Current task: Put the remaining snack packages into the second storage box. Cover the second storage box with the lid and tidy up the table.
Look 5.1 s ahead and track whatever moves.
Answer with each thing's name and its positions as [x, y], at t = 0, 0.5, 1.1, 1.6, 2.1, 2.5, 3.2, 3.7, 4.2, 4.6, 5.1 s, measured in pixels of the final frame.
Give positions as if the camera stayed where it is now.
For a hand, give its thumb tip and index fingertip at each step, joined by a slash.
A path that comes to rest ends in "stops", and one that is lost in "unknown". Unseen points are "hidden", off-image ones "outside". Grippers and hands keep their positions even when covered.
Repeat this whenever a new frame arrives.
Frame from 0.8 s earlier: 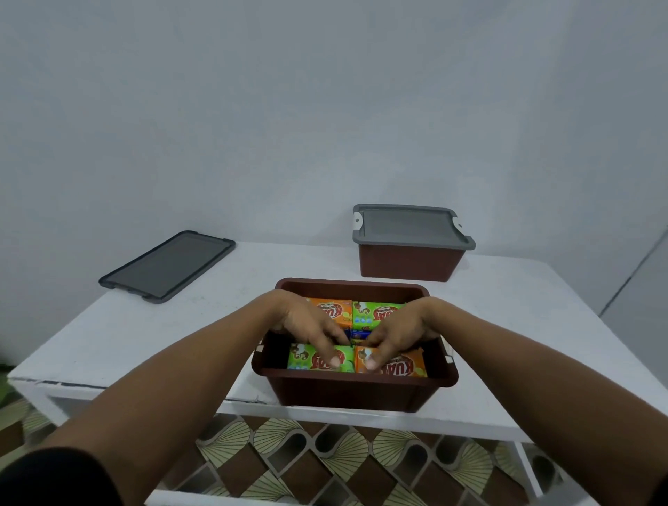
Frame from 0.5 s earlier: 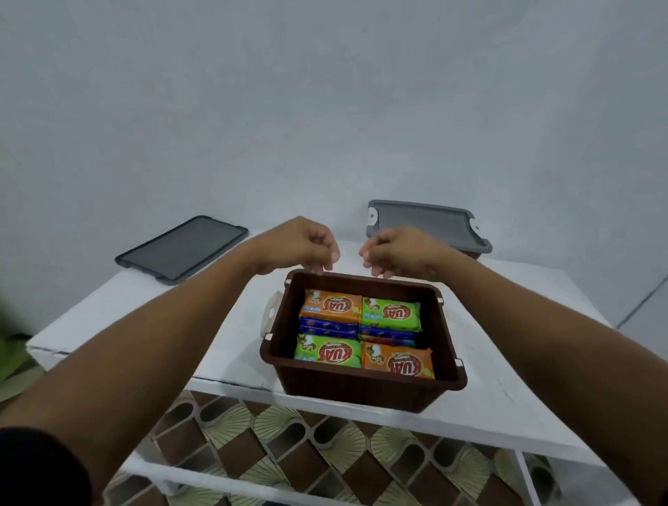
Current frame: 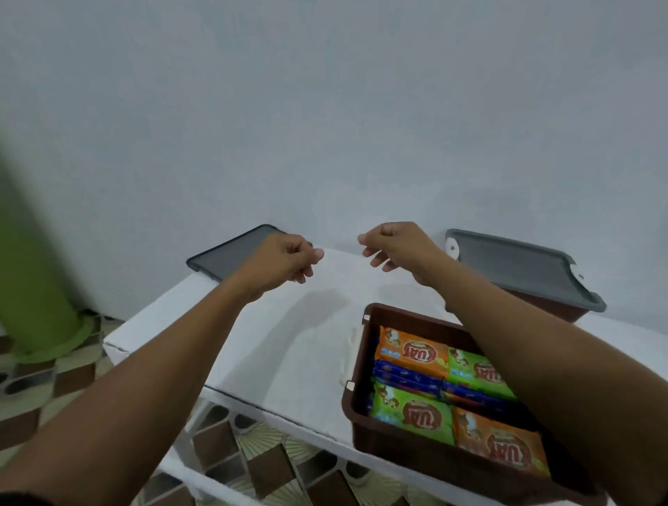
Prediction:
gray plastic lid: [240, 254] [240, 254] [239, 256] [244, 259] [265, 235] [320, 224] [464, 275] [460, 380] [450, 383] stops
left hand: [321, 251]/[309, 267] [220, 253]/[208, 259] [216, 269]/[204, 280] [210, 269]/[203, 276] [214, 234]/[214, 249] [255, 227]/[257, 230] [341, 262]/[349, 268] [371, 332]/[372, 323] [372, 345]/[361, 342] [370, 343]/[357, 352] [373, 343]/[360, 349]
right hand: [362, 238]/[364, 246] [292, 222]/[290, 222] [268, 239]/[289, 228] [292, 233]/[293, 240] [332, 221]/[328, 226] [398, 222]/[393, 220] [579, 291]/[568, 280] [577, 396]/[572, 378] [563, 393]/[548, 411] [563, 394]/[554, 412] [573, 393]/[565, 412]

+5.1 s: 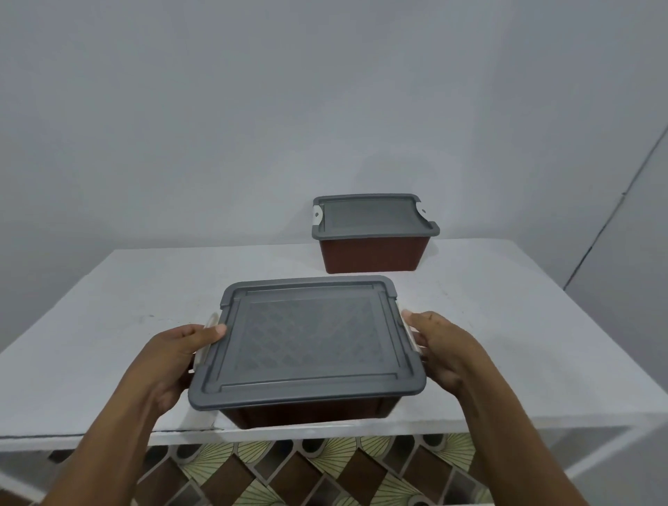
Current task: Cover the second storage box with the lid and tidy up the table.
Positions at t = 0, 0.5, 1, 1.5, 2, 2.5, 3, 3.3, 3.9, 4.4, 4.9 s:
gray plastic lid: [309, 338] [310, 338] [311, 337] [311, 337] [311, 339] [313, 339] [312, 338] [288, 317] [213, 249] [231, 224] [243, 227]
brown storage box with snacks: [311, 391] [311, 391] [311, 391] [311, 391] [311, 391] [311, 391] [313, 394] [285, 370] [198, 289] [218, 253] [232, 256]
left hand: [227, 327]/[223, 337] [225, 329]/[225, 338] [210, 315]/[222, 329] [224, 316]/[217, 328] [236, 324]/[230, 338] [245, 344]/[234, 336] [225, 302]/[234, 321] [205, 288]/[214, 305] [144, 221]/[153, 237] [178, 202]/[182, 220] [190, 205]/[193, 221]
right hand: [404, 309]/[403, 326] [389, 309]/[396, 330] [390, 308]/[395, 326] [390, 308]/[397, 328] [389, 308]/[392, 330] [391, 309]/[389, 330] [392, 293]/[388, 314] [366, 274]/[365, 292] [274, 222]/[285, 241] [287, 210]/[297, 224] [298, 208]/[306, 219]

